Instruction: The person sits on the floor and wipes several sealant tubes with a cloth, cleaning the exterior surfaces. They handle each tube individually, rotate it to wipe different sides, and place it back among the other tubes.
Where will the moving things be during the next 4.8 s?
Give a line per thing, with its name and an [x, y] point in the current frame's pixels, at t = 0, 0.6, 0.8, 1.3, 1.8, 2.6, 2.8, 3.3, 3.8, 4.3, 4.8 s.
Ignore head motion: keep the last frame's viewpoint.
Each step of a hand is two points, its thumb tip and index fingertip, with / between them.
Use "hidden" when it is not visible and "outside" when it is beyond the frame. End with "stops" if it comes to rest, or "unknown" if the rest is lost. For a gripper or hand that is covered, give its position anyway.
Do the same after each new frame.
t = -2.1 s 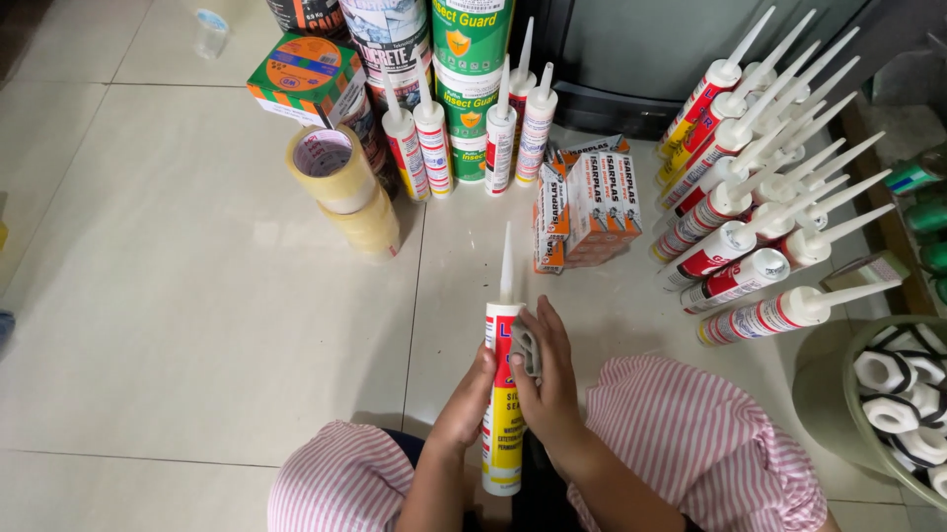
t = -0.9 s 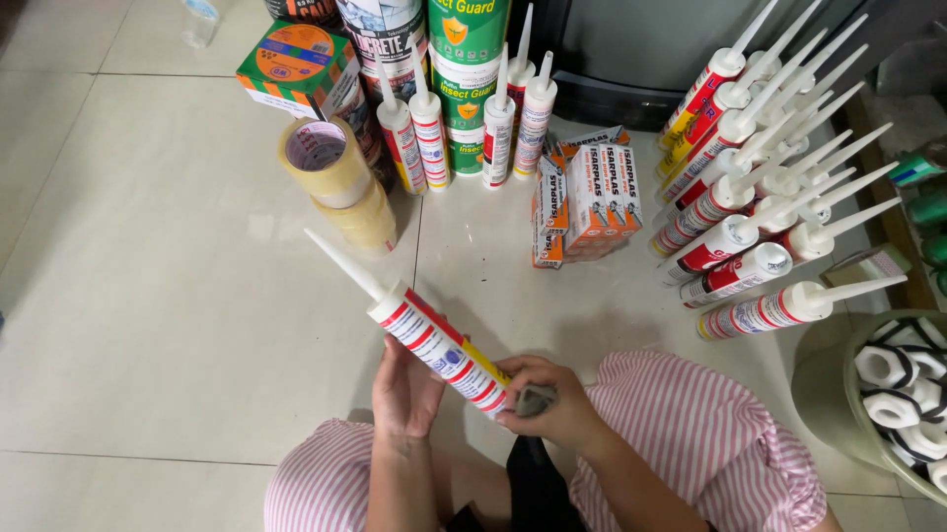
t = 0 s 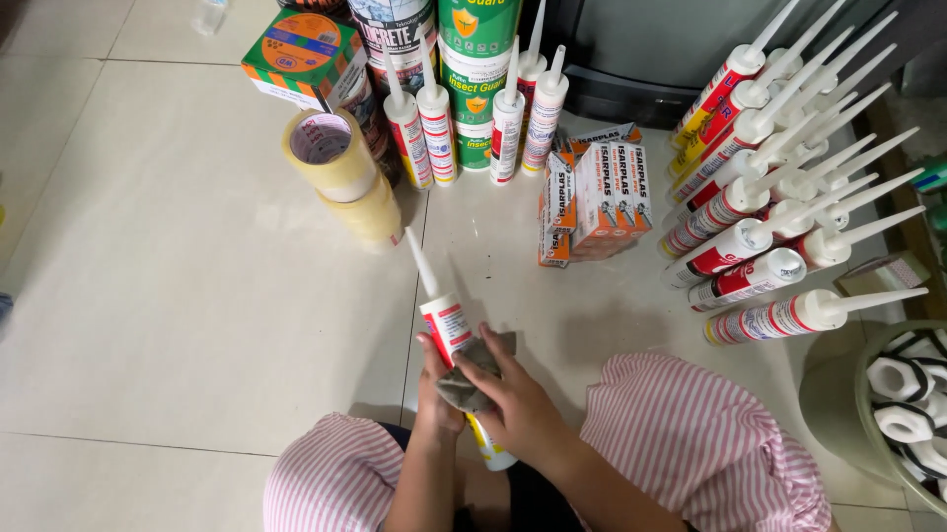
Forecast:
red and yellow sealant tube: [463, 366] [462, 366] [488, 377] [500, 365] [522, 388] [515, 348] [525, 346] [606, 323] [717, 294] [710, 276] [725, 278]
gray wiping cloth: [476, 372] [517, 335] [573, 340] [484, 337] [499, 335] [560, 371] [568, 370] [645, 348] [748, 316] [753, 301] [580, 117]
left hand: [417, 333]/[470, 343] [402, 332]/[462, 320] [456, 334]/[499, 332] [480, 328]/[525, 331] [490, 335]/[530, 354] [532, 365]/[517, 328] [543, 365]/[527, 327] [540, 360]/[523, 315] [535, 354]/[523, 316] [522, 343]/[513, 308] [471, 317]/[463, 295]
right hand: [473, 401]/[454, 356] [529, 359]/[503, 329] [614, 352]/[583, 309] [501, 354]/[546, 304] [518, 328]/[562, 273] [541, 347]/[544, 319] [552, 341]/[547, 323] [636, 312]/[639, 304] [763, 273]/[772, 273] [759, 262]/[789, 256] [604, 80]/[600, 77]

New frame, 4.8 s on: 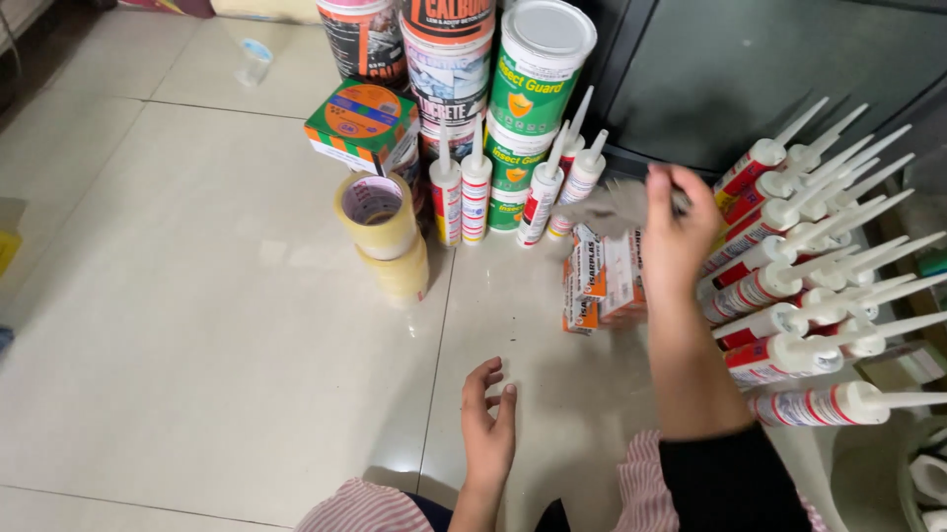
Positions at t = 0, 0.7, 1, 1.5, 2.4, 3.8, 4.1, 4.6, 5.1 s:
red and white G2000 sealant tube: [540, 199] [522, 284] [535, 417] [532, 450] [515, 409] [503, 411] [516, 420] [507, 406] [490, 395]
gray wiping cloth: [633, 204] [577, 250] [622, 405] [590, 431] [591, 428] [622, 388] [558, 410] [574, 430] [525, 404]
left hand: [507, 389]/[499, 364] [521, 394]/[492, 361] [545, 452]/[541, 422] [568, 486]/[557, 480] [523, 433]/[515, 406] [524, 434]/[512, 407] [545, 441]/[532, 413] [543, 434]/[527, 408] [482, 404]/[515, 388]
right hand: [660, 173]/[655, 169] [561, 238]/[565, 217] [667, 377]/[645, 367] [592, 444]/[573, 391] [596, 434]/[588, 419] [658, 378]/[634, 405] [532, 435]/[553, 388] [551, 417]/[568, 420] [506, 468]/[509, 417]

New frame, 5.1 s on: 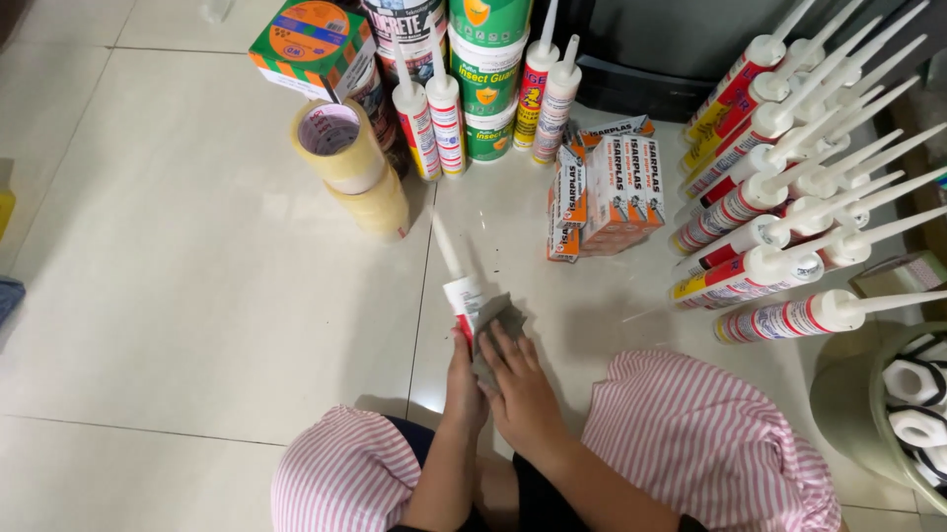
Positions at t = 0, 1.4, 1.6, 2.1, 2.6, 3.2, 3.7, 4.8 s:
red and white G2000 sealant tube: [471, 324] [510, 359] [511, 367] [426, 344] [541, 354] [766, 334] stops
gray wiping cloth: [497, 328] [536, 332] [535, 312] [488, 408] [570, 390] [776, 352] [749, 344] [592, 29]
left hand: [454, 329]/[490, 314] [492, 340]/[508, 313] [479, 332]/[522, 339] [396, 321]/[416, 315] [508, 341]/[520, 344] [561, 354]/[567, 334] [577, 364]/[586, 356] [493, 330]/[503, 324]
right hand: [479, 388]/[481, 341] [513, 337]/[528, 331] [522, 325]/[528, 298] [544, 433]/[505, 435] [537, 384]/[555, 330] [754, 331]/[795, 316] [752, 325]/[805, 310] [583, 39]/outside

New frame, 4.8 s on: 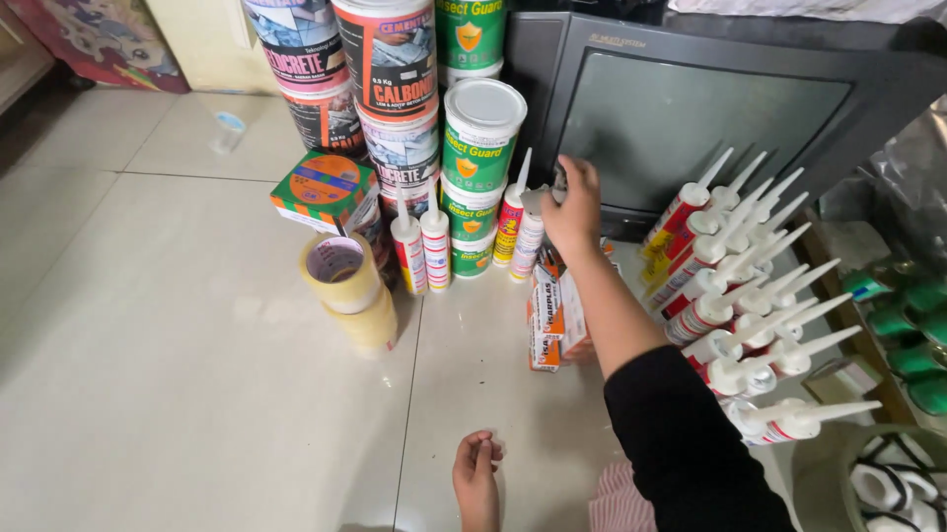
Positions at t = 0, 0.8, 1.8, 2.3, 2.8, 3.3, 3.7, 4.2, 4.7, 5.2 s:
faded pink and yellow sealant tube: [530, 239] [510, 395] [500, 472] [499, 459] [513, 466] [518, 441] [555, 519] [565, 469] [537, 503] [547, 433]
gray wiping cloth: [559, 183] [558, 376] [562, 457] [571, 447] [564, 449] [541, 450] [580, 429] [621, 430] [505, 465] [575, 444]
left hand: [483, 444]/[492, 438] [505, 463]/[454, 437] [505, 522]/[497, 508] [488, 487]/[481, 472] [514, 507]/[509, 483] [519, 482]/[515, 485] outside [557, 510]/[543, 481] outside [546, 522]/[530, 504]
right hand: [553, 190]/[560, 157] [558, 370]/[552, 362] [539, 492]/[546, 442] [536, 474]/[573, 428] [539, 456]/[559, 452] [503, 468]/[557, 428] [572, 448]/[544, 433] [606, 409]/[582, 409] [570, 506]/[512, 498] [535, 443]/[538, 432]

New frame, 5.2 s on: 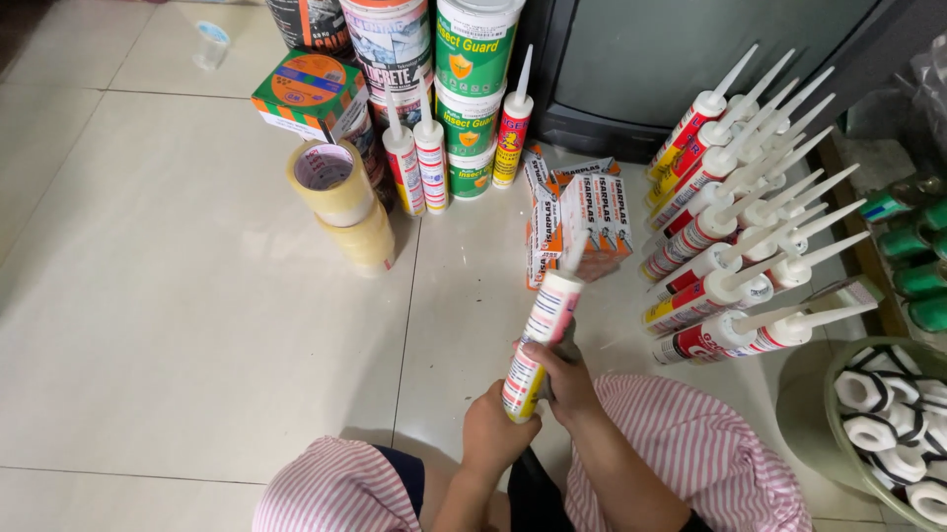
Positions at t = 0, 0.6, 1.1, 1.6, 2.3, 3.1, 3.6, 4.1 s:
faded pink and yellow sealant tube: [539, 343] [526, 377] [444, 396] [448, 385] [395, 405] [412, 377] [404, 370] [392, 380]
gray wiping cloth: [564, 349] [488, 364] [532, 363] [456, 400] [584, 339] [515, 424] [472, 476] [497, 365]
left hand: [533, 417]/[519, 403] [452, 384]/[463, 360] [428, 368]/[429, 362] [396, 389]/[407, 369] [317, 425]/[331, 400] [396, 366]/[376, 358] [379, 368]/[363, 360] [359, 370]/[348, 369]
right hand: [525, 348]/[529, 338] [554, 350]/[507, 390] [520, 356]/[508, 376] [456, 404]/[447, 371] [601, 322]/[583, 309] [485, 455]/[490, 464] [485, 485]/[452, 472] [498, 350]/[498, 355]

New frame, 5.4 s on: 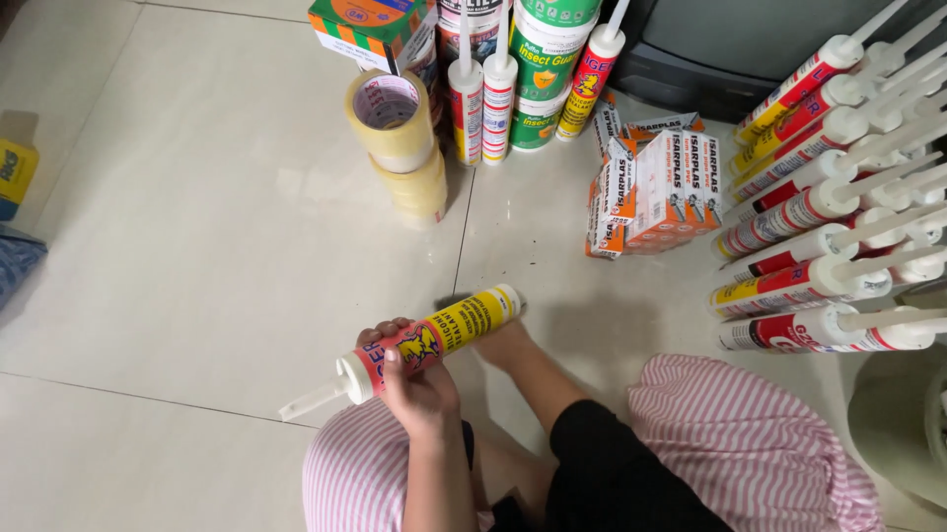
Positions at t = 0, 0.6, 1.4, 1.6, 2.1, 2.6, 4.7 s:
faded pink and yellow sealant tube: [423, 343] [438, 338] [490, 346] [493, 350] [577, 354] [742, 302] hidden
gray wiping cloth: [451, 303] [491, 390] [559, 249] [628, 277] [579, 328] [733, 338] outside
left hand: [385, 349]/[369, 336] [384, 342]/[380, 336] [481, 332]/[460, 320] [489, 335]/[468, 323] [589, 383]/[574, 328] [605, 348]/[606, 375] [575, 342]/[587, 349]
right hand: [470, 331]/[473, 326] [509, 380]/[502, 379] [598, 239]/[588, 209] [609, 271]/[598, 236] [586, 388]/[583, 310] [722, 302]/[782, 273] outside

